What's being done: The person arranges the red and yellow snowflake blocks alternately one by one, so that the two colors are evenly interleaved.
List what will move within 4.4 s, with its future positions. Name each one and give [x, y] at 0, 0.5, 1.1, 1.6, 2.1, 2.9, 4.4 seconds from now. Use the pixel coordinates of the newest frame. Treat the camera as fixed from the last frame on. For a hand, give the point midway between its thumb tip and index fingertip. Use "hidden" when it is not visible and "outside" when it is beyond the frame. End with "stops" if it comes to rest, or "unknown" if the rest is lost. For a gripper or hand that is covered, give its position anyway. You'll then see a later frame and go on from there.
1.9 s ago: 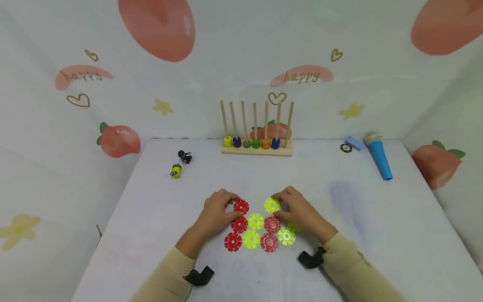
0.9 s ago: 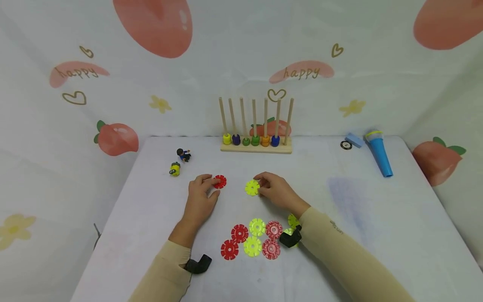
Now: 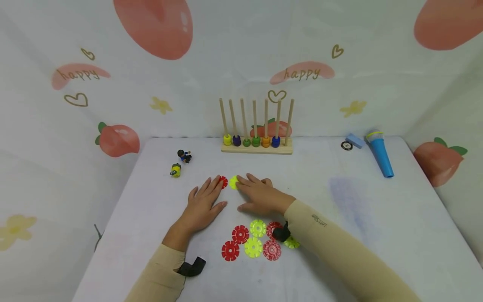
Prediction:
red snowflake block: [274, 230] [274, 230] [274, 230] [275, 230] [275, 225] [261, 184] [248, 181]
left hand: [222, 194] [222, 194] [228, 197] [233, 199] [233, 199] unknown
right hand: [234, 198] [232, 198] [262, 179] [275, 230] [275, 220] [261, 195] [246, 186]

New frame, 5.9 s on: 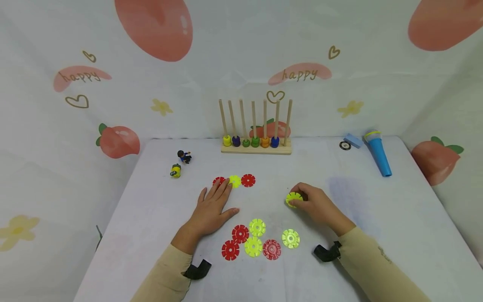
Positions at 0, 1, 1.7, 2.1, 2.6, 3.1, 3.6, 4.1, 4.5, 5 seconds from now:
yellow snowflake block: [294, 200] [262, 179] stops
red snowflake block: [272, 249] [272, 249] [272, 249] [272, 249] [272, 250] [290, 215] [285, 178] [282, 179] [277, 177] [276, 177]
right hand: [287, 200] [261, 193] [259, 185] [276, 206] [268, 254] [279, 207] [287, 175] [281, 189] [273, 190] [277, 182]

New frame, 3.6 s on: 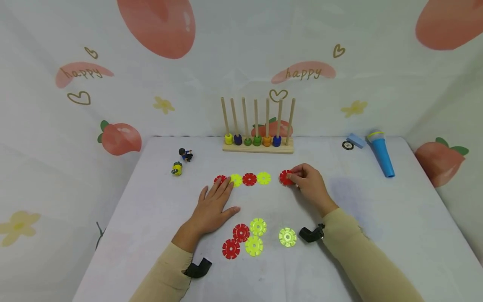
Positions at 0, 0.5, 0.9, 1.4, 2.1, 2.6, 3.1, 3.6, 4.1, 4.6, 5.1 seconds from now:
yellow snowflake block: [288, 237] [288, 237] [288, 237] [288, 237] [288, 238] [304, 199] [297, 177] [295, 177] stops
right hand: [288, 175] [282, 189] [275, 189] [279, 182] [287, 243] [303, 194] [299, 181] unknown

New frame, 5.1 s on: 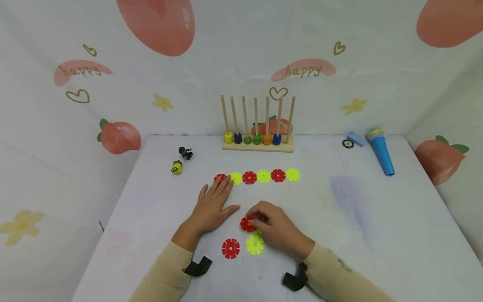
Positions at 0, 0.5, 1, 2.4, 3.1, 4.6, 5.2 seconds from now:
red snowflake block: [248, 224] [315, 178] [311, 175] [307, 175] stops
yellow snowflake block: [257, 232] [257, 232] [257, 232] [257, 232] [266, 220] [321, 174] [322, 174]
right hand: [247, 221] [318, 174] [307, 183] [285, 186] [266, 216] [317, 184] [317, 184]

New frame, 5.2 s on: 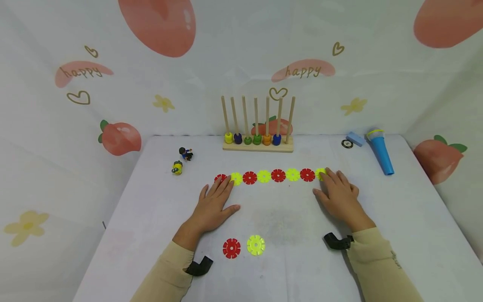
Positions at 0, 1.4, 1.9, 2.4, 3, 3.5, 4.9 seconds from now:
red snowflake block: [232, 248] [232, 248] [240, 241] [324, 187] [340, 176] stops
right hand: [317, 184] [232, 241] [237, 239] [326, 182] [340, 183] [334, 184] [255, 247]

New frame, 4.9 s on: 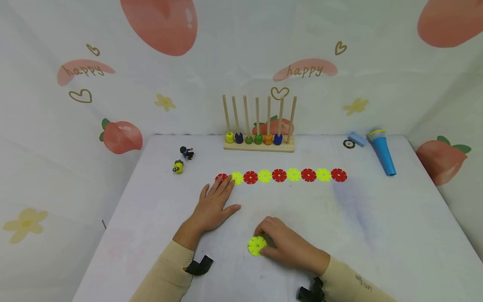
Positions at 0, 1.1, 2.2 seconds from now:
yellow snowflake block: [257, 246] [353, 174] [353, 175]
right hand: [255, 247] [353, 179] [348, 181]

